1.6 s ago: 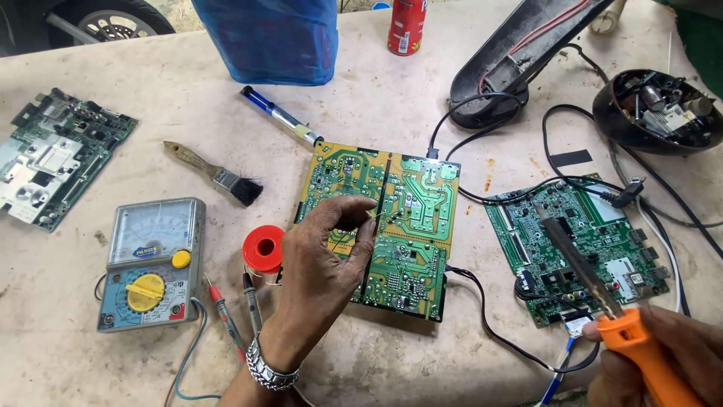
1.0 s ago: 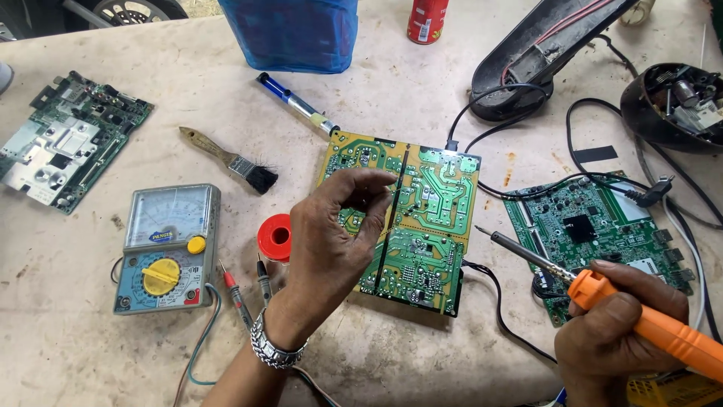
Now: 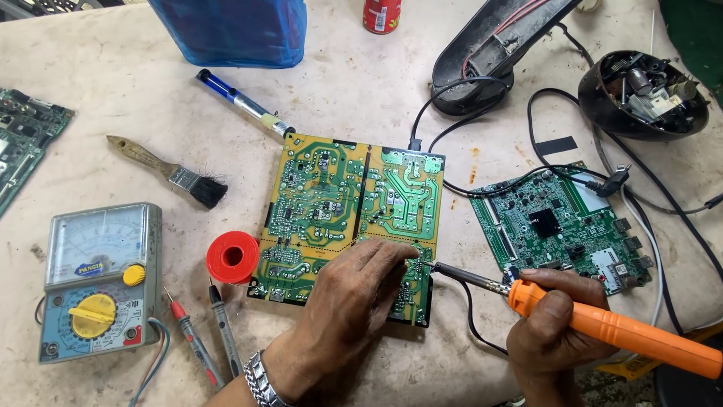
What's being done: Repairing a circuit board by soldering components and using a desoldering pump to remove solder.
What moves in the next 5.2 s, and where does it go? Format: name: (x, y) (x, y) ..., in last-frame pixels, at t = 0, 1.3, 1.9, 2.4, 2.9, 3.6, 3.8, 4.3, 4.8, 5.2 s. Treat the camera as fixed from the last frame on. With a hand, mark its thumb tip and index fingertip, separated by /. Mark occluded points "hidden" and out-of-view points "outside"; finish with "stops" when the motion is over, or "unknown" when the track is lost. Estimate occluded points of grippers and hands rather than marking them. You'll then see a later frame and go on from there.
orange soldering iron: (565, 312) (560, 311) (581, 343) (566, 330) (561, 328) (568, 331) (580, 340) (577, 323) (584, 354) (562, 344)
right hand: (561, 290)/(540, 275) (557, 292)/(535, 275) (591, 329)/(561, 305) (563, 309)/(535, 292) (557, 306)/(531, 290) (565, 311)/(539, 293) (583, 323)/(552, 302) (577, 303)/(552, 288) (591, 337)/(559, 312) (564, 325)/(537, 305)

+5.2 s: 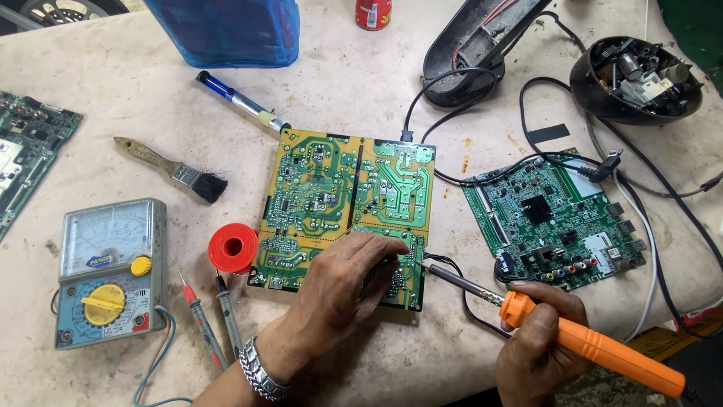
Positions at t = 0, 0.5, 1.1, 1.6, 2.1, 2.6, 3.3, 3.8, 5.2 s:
orange soldering iron: (547, 324) (571, 333) (499, 228) (573, 233) (568, 252) (555, 244) (549, 244) (548, 243) (552, 250)
yellow and green circuit board: (346, 218) (348, 221) (335, 235) (346, 244) stops
thin solder wire: (413, 256) hidden hidden hidden (420, 204) (417, 207) stops
left hand: (394, 265)/(404, 250) (317, 168)/(335, 149) (270, 187)/(275, 165) (331, 208)/(331, 181) (409, 219)/(410, 201) (410, 217)/(411, 206) stops
right hand: (548, 306)/(524, 289) (585, 322)/(550, 300) (521, 223)/(482, 202) (572, 217)/(540, 210) (567, 234)/(537, 229) (554, 225)/(523, 225) (547, 225)/(518, 224) (546, 225)/(519, 224) (552, 232)/(525, 228)

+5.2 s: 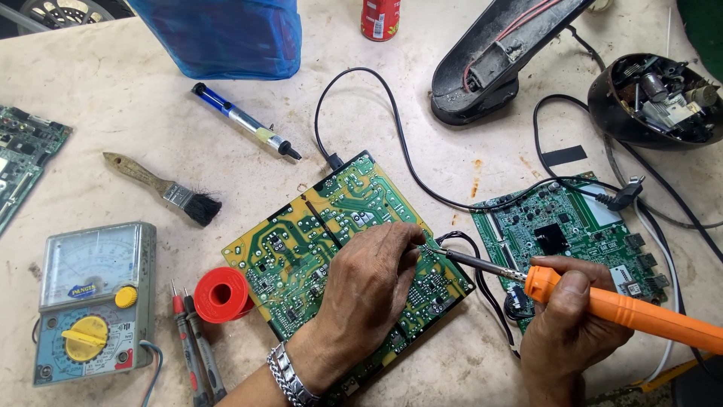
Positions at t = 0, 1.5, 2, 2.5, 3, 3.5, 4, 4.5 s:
orange soldering iron: (575, 295) (575, 300) (571, 297) (570, 296) (571, 298) (572, 300) (572, 302) (592, 309)
right hand: (575, 277)/(544, 267) (575, 281)/(545, 270) (571, 279)/(541, 268) (570, 281)/(541, 268) (569, 280)/(540, 269) (577, 283)/(546, 271) (571, 282)/(541, 269) (594, 288)/(559, 277)

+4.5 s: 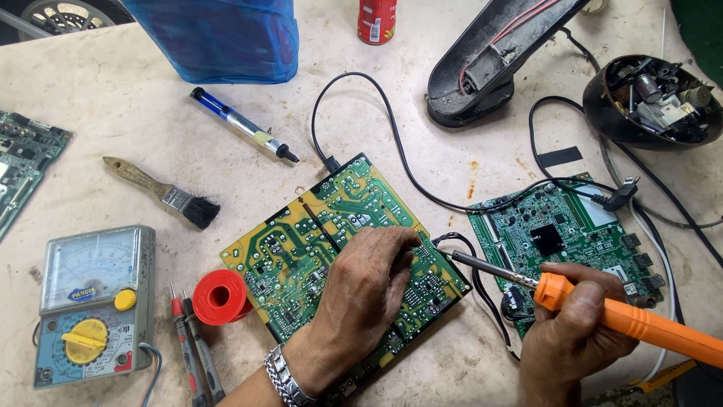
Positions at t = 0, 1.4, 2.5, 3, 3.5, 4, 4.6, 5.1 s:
orange soldering iron: (585, 305) (569, 303) (582, 307) (581, 307) (580, 306) (578, 306) (576, 308) (565, 306)
left hand: (413, 256)/(416, 245) (417, 259)/(418, 254) (415, 256)/(417, 248) (603, 387)/(632, 337) (557, 304)/(539, 301) (403, 267)/(407, 246) (404, 267)/(405, 257) (408, 264)/(407, 260)
right hand: (586, 284)/(553, 273) (572, 283)/(537, 272) (585, 288)/(550, 277) unknown

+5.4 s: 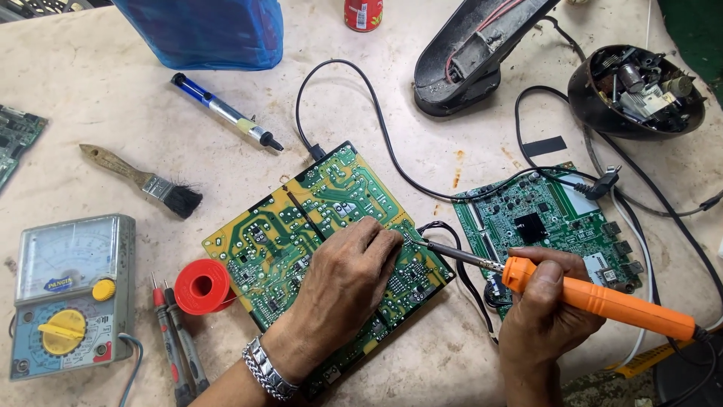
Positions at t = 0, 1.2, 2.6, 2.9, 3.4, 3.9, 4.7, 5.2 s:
orange soldering iron: (550, 286) (548, 284) (542, 281) (563, 288) (541, 281) (549, 292) (549, 272) (560, 297)
blue and silver desoldering pump: (227, 111) (227, 111) (227, 111) (227, 111) (227, 111) (227, 111) (227, 111) (181, 99)
thin solder wire: (409, 240) (406, 238) (365, 215) (364, 215) (365, 217) (363, 215) hidden hidden
left hand: (398, 245)/(396, 243) (397, 246)/(395, 242) (354, 219)/(354, 214) (354, 220)/(353, 215) (354, 221)/(352, 215) (354, 221)/(352, 216) (181, 126)/(157, 142) (191, 96)/(183, 102)
right hand: (552, 268)/(519, 258) (548, 265)/(517, 256) (538, 264)/(512, 256) (556, 270)/(529, 258) (536, 262)/(511, 255) (548, 274)/(523, 260) (563, 261)/(533, 249) (557, 276)/(529, 262)

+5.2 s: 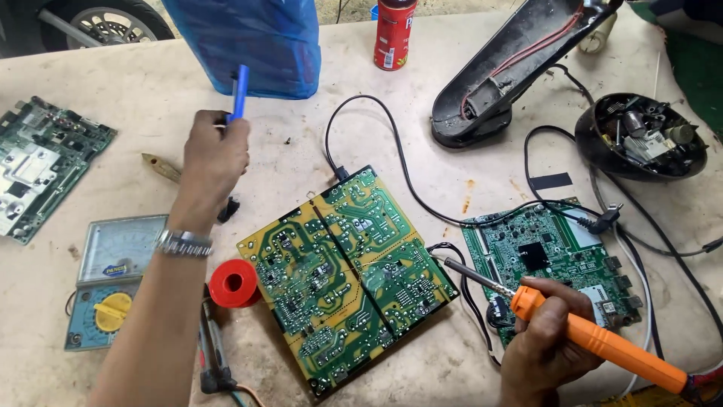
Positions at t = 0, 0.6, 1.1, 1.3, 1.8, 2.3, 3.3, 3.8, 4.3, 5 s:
orange soldering iron: (556, 320) (541, 317) (544, 323) (547, 325) (544, 325) (543, 326) hidden hidden (598, 309) (567, 302)
blue and silver desoldering pump: (235, 124) (333, 348) (344, 338) (345, 298) (392, 222) (415, 232) (230, 189) (235, 158) stops
thin solder wire: hidden hidden hidden hidden hidden hidden hidden hidden (418, 230) (400, 239)
left hand: (242, 122)/(234, 126) (337, 349)/(362, 349) (310, 339)/(358, 374) (329, 304)/(359, 317) (404, 229)/(424, 217) (431, 240)/(446, 227) (269, 183)/(264, 163) (365, 269)/(365, 254) (399, 239)/(400, 229) (385, 254)/(389, 236)
right hand: (553, 301)/(529, 286) (534, 299)/(512, 284) (537, 305)/(518, 289) stops

